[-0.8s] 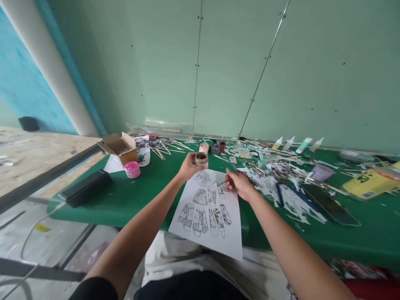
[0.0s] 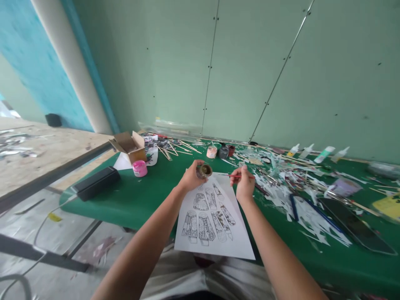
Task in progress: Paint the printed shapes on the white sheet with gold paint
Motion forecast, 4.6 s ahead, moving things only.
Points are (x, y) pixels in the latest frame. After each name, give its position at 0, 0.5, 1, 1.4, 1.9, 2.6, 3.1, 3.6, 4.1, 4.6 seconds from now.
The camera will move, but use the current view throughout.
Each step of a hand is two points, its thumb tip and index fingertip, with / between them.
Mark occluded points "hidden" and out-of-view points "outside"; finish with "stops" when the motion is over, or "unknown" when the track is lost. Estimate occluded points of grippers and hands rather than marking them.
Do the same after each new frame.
thin red-handled paintbrush: (230, 175) (226, 175) (219, 175) (220, 175) (220, 177) (227, 176) (223, 186) stops
left hand: (206, 180)/(203, 164) (201, 181)/(206, 167) (203, 182)/(209, 169) (203, 182)/(209, 169) (204, 181)/(210, 169) (203, 182)/(208, 168) stops
right hand: (244, 164)/(233, 175) (234, 167)/(228, 177) (218, 172)/(220, 180) (221, 171)/(221, 181) (220, 171)/(220, 181) (237, 163)/(231, 174) (219, 171)/(225, 183) stops

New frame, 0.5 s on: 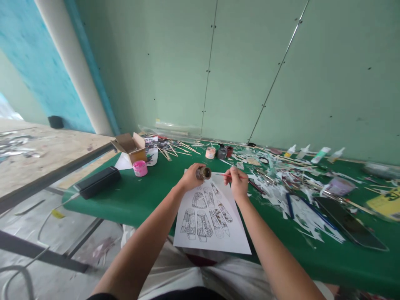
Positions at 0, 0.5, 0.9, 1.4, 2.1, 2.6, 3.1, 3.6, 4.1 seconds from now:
thin red-handled paintbrush: (224, 174) (217, 174) (218, 175) (218, 176) (225, 175) (221, 185) stops
right hand: (232, 166)/(226, 176) (216, 171)/(218, 180) (219, 170)/(219, 180) (218, 171)/(218, 180) (234, 163)/(229, 174) (218, 170)/(223, 183) stops

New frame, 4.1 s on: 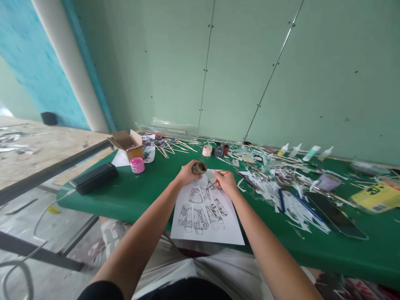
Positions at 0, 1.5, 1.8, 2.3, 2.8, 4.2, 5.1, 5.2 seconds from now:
thin red-handled paintbrush: (216, 181) (216, 180) (216, 180) (216, 180) (217, 179) (219, 172) (216, 182) (216, 181)
right hand: (212, 169)/(216, 180) (211, 170)/(216, 181) (212, 170)/(217, 181) (211, 170)/(216, 181) (214, 168)/(218, 179) (227, 161)/(221, 171) (212, 169)/(217, 180) (212, 169)/(217, 180)

